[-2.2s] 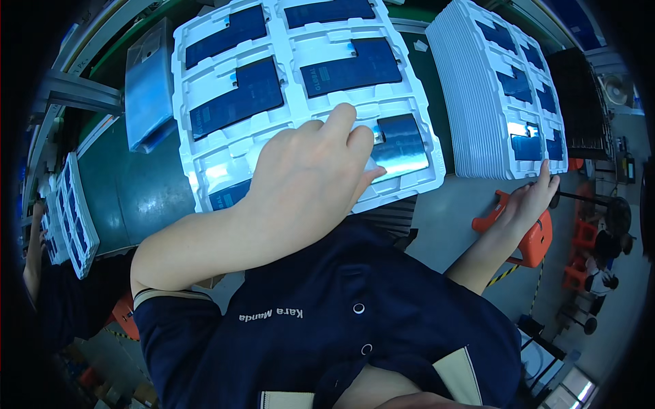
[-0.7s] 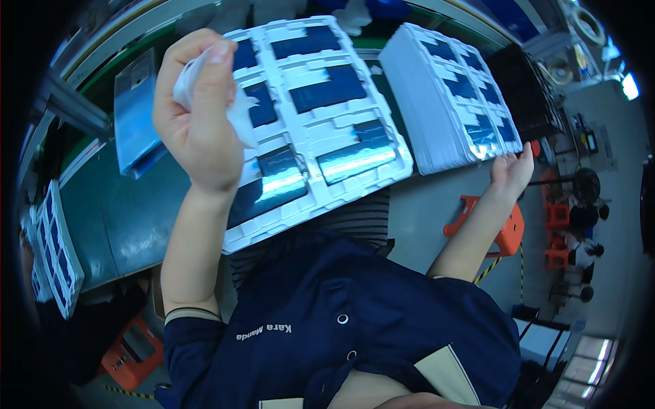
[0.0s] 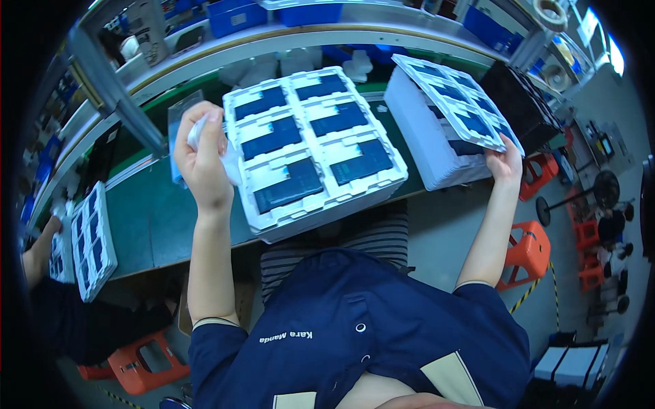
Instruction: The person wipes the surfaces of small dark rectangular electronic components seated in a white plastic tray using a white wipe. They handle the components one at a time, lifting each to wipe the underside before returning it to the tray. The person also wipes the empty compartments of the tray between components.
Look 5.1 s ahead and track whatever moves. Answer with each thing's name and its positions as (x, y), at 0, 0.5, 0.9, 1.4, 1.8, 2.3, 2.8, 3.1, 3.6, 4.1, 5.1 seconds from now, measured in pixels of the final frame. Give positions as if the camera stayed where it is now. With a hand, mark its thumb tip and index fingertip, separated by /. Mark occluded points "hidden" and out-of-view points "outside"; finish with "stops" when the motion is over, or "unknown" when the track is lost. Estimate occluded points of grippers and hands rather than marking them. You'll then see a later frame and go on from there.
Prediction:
white plastic battery tray: (457, 100) (341, 135) (323, 137) (310, 136) (307, 137) (307, 143) stops
bunch of thin white sheets: (217, 148) (226, 181) (252, 183) (243, 172) (240, 176) (245, 206) (264, 220) (277, 211) (265, 251) (259, 207) (247, 105)
dark L-shaped battery: (474, 124) (474, 124) (474, 124) (474, 124) (474, 124) (474, 124) (474, 124) (332, 203) (344, 270) (316, 201) (286, 186)
thin translucent white sheet: hidden hidden hidden hidden hidden hidden (296, 154) (298, 116) (281, 192) (287, 176) hidden
left hand: (213, 113)/(219, 112) (243, 163)/(235, 152) (265, 177)/(242, 158) (251, 167)/(236, 148) (250, 166)/(236, 151) (227, 190)/(229, 168) (273, 223)/(257, 193) (283, 221)/(267, 203) (276, 257)/(263, 246) (274, 212)/(267, 203) (243, 69)/(248, 66)
right hand: (500, 133)/(495, 126) (407, 154)/(397, 142) (375, 177)/(359, 172) (350, 205)/(350, 251) (374, 155)/(382, 133) (277, 214)/(276, 164) (336, 153)/(334, 137) (338, 114)/(331, 105) (314, 182)/(304, 174) (327, 142)/(312, 125) (260, 92)/(258, 91)

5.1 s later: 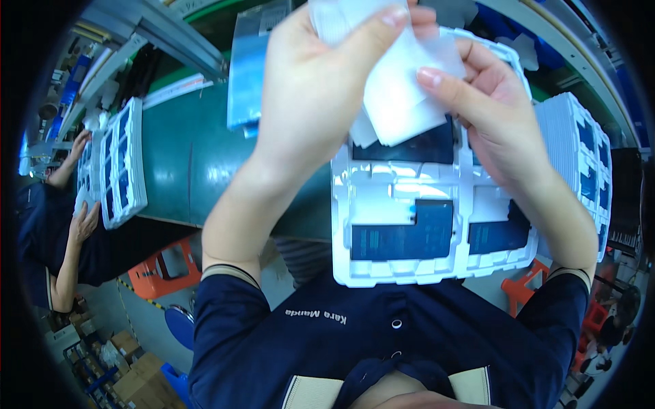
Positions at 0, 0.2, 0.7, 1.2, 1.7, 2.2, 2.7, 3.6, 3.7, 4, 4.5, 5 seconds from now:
bunch of thin white sheets: (387, 77) (376, 60) (372, 155) (316, 187) (325, 203) (371, 124) (356, 82) (361, 57) (356, 50) (311, 72) (327, 86) (333, 29)
dark L-shaped battery: (407, 148) (407, 148) (412, 142) (393, 192) (376, 233) (420, 131) (403, 145) stops
dark L-shaped battery: (388, 61) (388, 61) (388, 61) (388, 61) (388, 61) (388, 61) (388, 61) (401, 57) (394, 50) (385, 102) (387, 125) (393, 42)
thin translucent white sheet: hidden hidden (426, 70) (402, 109) (399, 139) hidden hidden hidden hidden hidden hidden hidden
thin translucent white sheet: hidden hidden hidden hidden hidden hidden hidden (422, 4) (424, 2) (398, 33) (397, 60) hidden
left hand: (402, 6)/outside (390, 9)/(392, 4) (372, 168)/(371, 127) (332, 189)/(326, 171) (338, 210)/(334, 198) (377, 135)/(381, 114) (380, 17)/(395, 15) (373, 68)/(356, 48) (372, 65)/(357, 47) (334, 102)/(329, 83) (341, 121)/(339, 109) (369, 53)/(359, 43)
right hand: (428, 71)/(415, 56) (431, 69)/(424, 63) (462, 74)/(461, 57) (437, 118)/(431, 102) (437, 141)/(424, 117) (453, 89)/(440, 85) (416, 111)/(409, 78) (449, 2)/outside (451, 1)/outside (430, 36)/(423, 22) (418, 58)/(412, 39) (442, 26)/(428, 8)

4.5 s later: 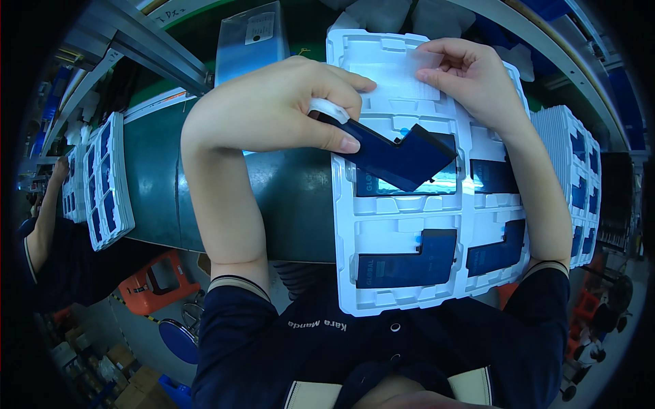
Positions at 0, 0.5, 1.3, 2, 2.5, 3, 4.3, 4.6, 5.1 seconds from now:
bunch of thin white sheets: (329, 109) (334, 42) (356, 54) (452, 71) (463, 86) (455, 113) (457, 78) (486, 77) (494, 78)
dark L-shaped battery: (394, 155) (400, 61) (409, 82) stops
dark L-shaped battery: (473, 94) (473, 94) (473, 94) (500, 100) (502, 93) (501, 145) (495, 95) (500, 100) (500, 100)
thin translucent white sheet: hidden hidden hidden (500, 56) (514, 51) (484, 94) hidden hidden hidden
left hand: (344, 150)/(342, 135) (373, 71)/(361, 58) outside (474, 78)/(457, 58) (474, 106)/(458, 84) (473, 139)/(458, 122) (477, 96)/(483, 81) (525, 40)/(509, 21) (516, 34)/(494, 14)
right hand: (422, 76)/(416, 55) (450, 43)/(436, 21) (441, 58)/(428, 30) (525, 69)/(524, 56) (540, 66)/(538, 56) (498, 88)/(499, 80) (517, 67)/(503, 56) (523, 85)/(513, 59) (525, 84)/(516, 64)

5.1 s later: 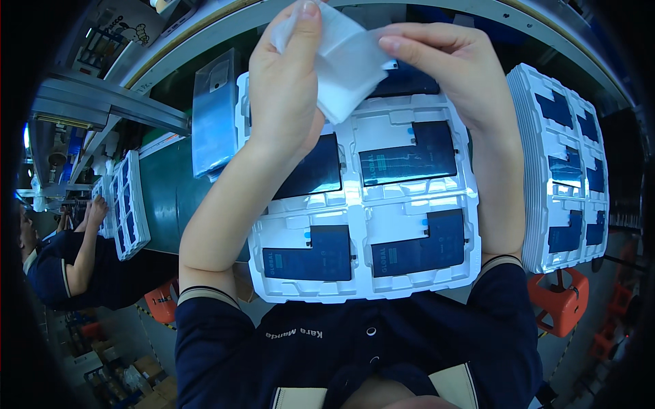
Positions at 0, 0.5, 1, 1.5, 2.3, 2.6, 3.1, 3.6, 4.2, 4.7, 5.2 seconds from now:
bunch of thin white sheets: (341, 63) (382, 167) (360, 246) (361, 243) (346, 157) (372, 158) (370, 234) (375, 222) (406, 279) (359, 340) (367, 327)
dark L-shaped battery: (409, 160) (419, 155) (422, 246) (423, 242) (418, 168) (425, 155) (412, 155) stops
dark L-shaped battery: (420, 249) (420, 249) (420, 249) (420, 249) (420, 249) (420, 249) (420, 249) (420, 249) (447, 268) (414, 321) (416, 311)
thin translucent white sheet: (368, 51) (422, 79) (408, 150) (399, 158) (398, 141) hidden hidden hidden hidden hidden hidden
thin translucent white sheet: hidden hidden hidden hidden hidden hidden hidden (429, 224) (507, 169) (417, 252) (407, 249)
left hand: (319, 13)/(327, 3) (391, 173)/(374, 149) (367, 245)/(355, 230) (368, 250)/(354, 233) (377, 187)/(369, 167) (389, 177)/(385, 149) (383, 194)/(400, 121) (396, 235)/(399, 194) (396, 279)/(391, 262) (356, 331)/(355, 322) (365, 318)/(361, 308)
right hand: (394, 50)/(385, 35) (464, 78)/(454, 62) (428, 142)/(425, 129) (430, 145)/(426, 135) (450, 123)/(452, 90) (466, 103)/(466, 87) (453, 217)/(452, 145) (452, 235)/(467, 216) (520, 205)/(531, 189) (451, 243)/(452, 231) (450, 235)/(444, 224)

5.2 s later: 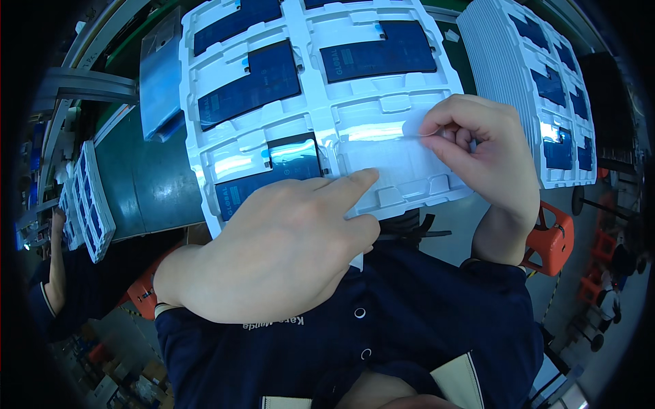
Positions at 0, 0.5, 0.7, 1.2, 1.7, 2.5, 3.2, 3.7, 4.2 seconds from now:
white plastic battery tray: (558, 90) (558, 90) (558, 90) (558, 90) (570, 92) (424, 61) (328, 90) stops
bunch of thin white sheets: (357, 262) (368, 177) (374, 180) (341, 166) (127, 164) (150, 165) (160, 170) (170, 234) (126, 239)
dark L-shaped battery: (414, 234) (430, 159) (424, 152) (409, 155) (409, 155) hidden hidden hidden hidden
thin translucent white sheet: (389, 158) (408, 140) hidden hidden hidden hidden hidden hidden hidden
left hand: (352, 251)/(346, 237) (377, 186)/(379, 159) (374, 180)/(389, 146) (373, 164)/(394, 115) (146, 123)/(147, 93) (162, 142)/(167, 125) (177, 161)/(151, 116) (132, 226)/(140, 174) (152, 205)/(155, 176)
right hand: (437, 142)/(428, 128) (580, 171)/(590, 157) (587, 190)/(593, 195) (600, 205)/(590, 191) (606, 182)/(601, 161) (517, 195)/(483, 142) (367, 291)/(344, 298) (215, 224)/(208, 159) (290, 156)/(281, 129)

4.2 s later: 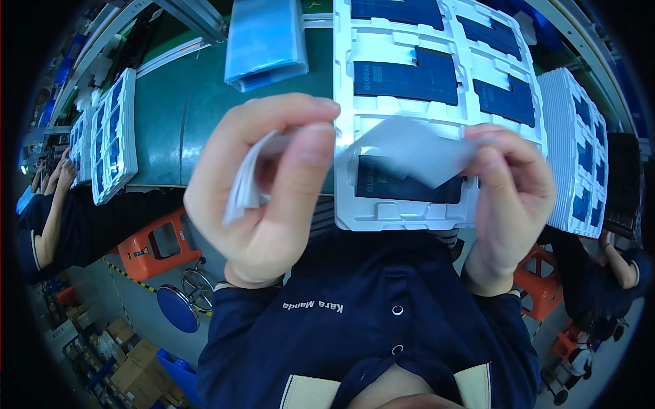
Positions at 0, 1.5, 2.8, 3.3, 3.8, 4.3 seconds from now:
bunch of thin white sheets: (251, 176) (345, 274) (367, 191) (345, 69) outside (380, 83)
dark L-shaped battery: (407, 184) (418, 265) (437, 173) (417, 176) stops
dark L-shaped battery: (406, 79) (406, 79) (406, 79) (406, 79) (406, 79) (421, 67)
thin translucent white sheet: (414, 150) (406, 183) (421, 154) hidden hidden hidden
thin translucent white sheet: hidden hidden hidden hidden (448, 1) (444, 20)
left hand: (350, 145)/(347, 114) (356, 269)/(338, 251) (392, 208)/(383, 178) (330, 10)/outside outside (381, 104)/(371, 67)
right hand: (482, 160)/(486, 139) (456, 177)/(455, 166) (482, 164)/(472, 129) (470, 134)/(458, 86) (475, 13)/(463, 7) (489, 29)/(481, 15)

